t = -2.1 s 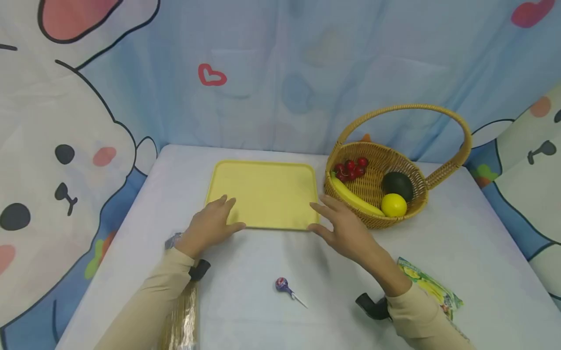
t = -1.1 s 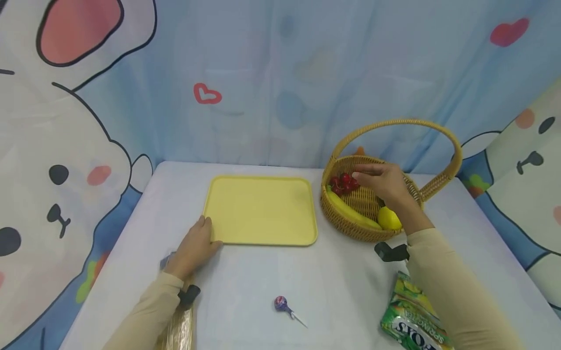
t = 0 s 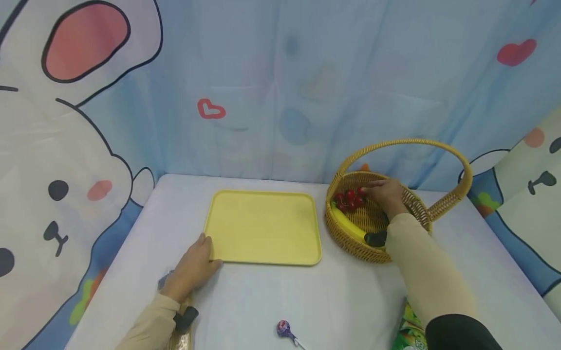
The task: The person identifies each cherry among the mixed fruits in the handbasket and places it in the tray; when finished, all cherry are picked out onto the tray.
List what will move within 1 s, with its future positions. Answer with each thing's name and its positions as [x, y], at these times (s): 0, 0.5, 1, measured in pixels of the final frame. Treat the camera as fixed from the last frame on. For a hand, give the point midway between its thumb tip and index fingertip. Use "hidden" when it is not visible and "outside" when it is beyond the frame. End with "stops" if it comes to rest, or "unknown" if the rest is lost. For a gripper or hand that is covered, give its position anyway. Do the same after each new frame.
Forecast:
red cherry: [360, 192] [358, 191] [375, 177]
right hand: [377, 187] [373, 189] [388, 175]

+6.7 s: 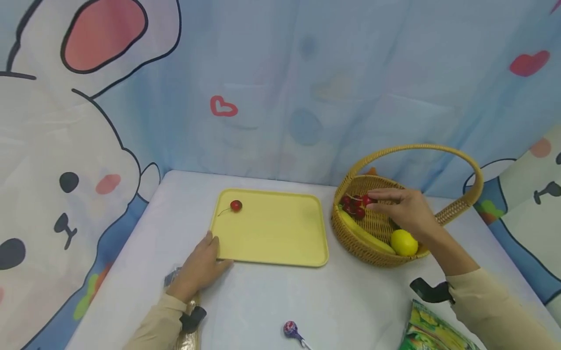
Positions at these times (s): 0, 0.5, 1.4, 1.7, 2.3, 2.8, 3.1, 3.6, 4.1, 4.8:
red cherry: [366, 200] [292, 221] [257, 205] stops
red cherry: [356, 201] [356, 201] [356, 201] [356, 201] [356, 201] [356, 201] [356, 201] [356, 201] [357, 199] [365, 186]
right hand: [379, 199] [305, 219] [271, 205] [270, 205] [299, 217] [350, 211] [370, 190] [379, 185] [369, 196] [373, 187]

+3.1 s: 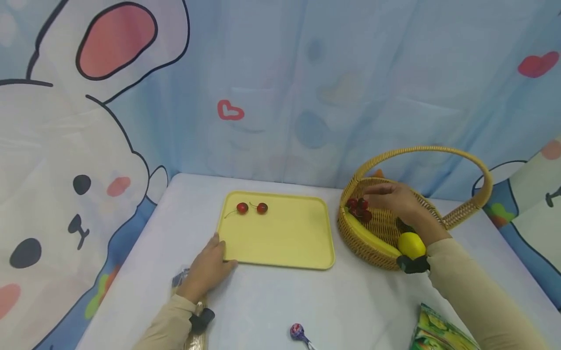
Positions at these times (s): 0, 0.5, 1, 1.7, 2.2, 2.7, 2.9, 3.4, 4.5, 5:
red cherry: [362, 203] [362, 203] [363, 201] [371, 188] [355, 205] [305, 210] [295, 211] [280, 210] stops
right hand: [376, 192] [385, 187] [375, 199] [379, 189] [362, 204] [316, 208] [306, 209] [291, 208] [349, 214] [375, 187]

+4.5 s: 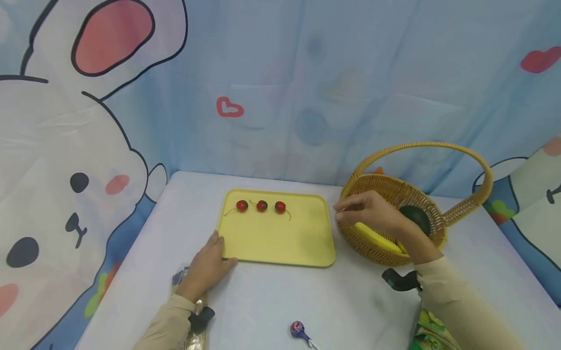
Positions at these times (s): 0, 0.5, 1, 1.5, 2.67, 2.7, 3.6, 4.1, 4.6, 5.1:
red cherry: [353, 200] [353, 200] [353, 200] [352, 201] [362, 200] [359, 203] [299, 207] stops
right hand: [350, 212] [376, 184] [371, 189] [363, 198] [371, 199] [369, 201] [311, 206] [311, 209] [339, 212] [379, 183]

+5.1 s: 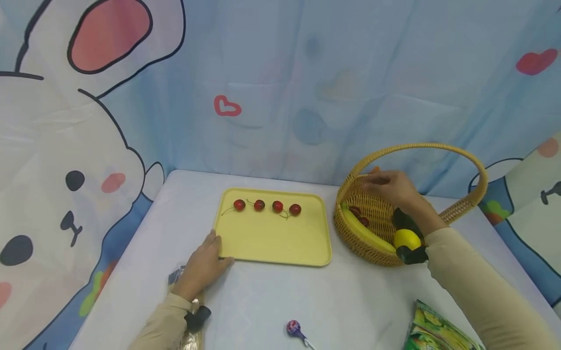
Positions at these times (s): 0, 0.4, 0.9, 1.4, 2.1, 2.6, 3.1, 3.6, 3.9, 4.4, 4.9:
red cherry: [355, 211] [355, 211] [354, 211] [353, 209] [360, 198] [358, 204] [312, 213] stops
right hand: [375, 183] [370, 198] [364, 207] [362, 207] [369, 198] [366, 205] [322, 213] [318, 208] [319, 209] [332, 231] [376, 194]

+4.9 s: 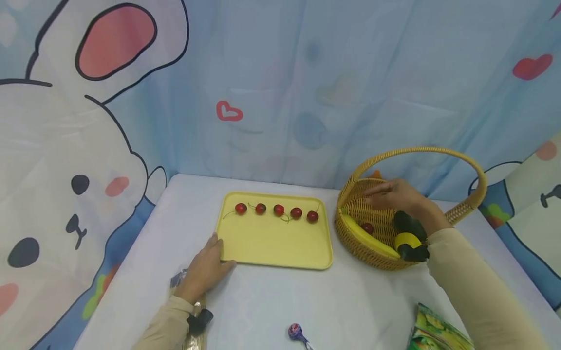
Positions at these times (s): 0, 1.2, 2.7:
red cherry: [367, 228] [364, 227] [248, 228]
right hand: [377, 197] [372, 226] [261, 225]

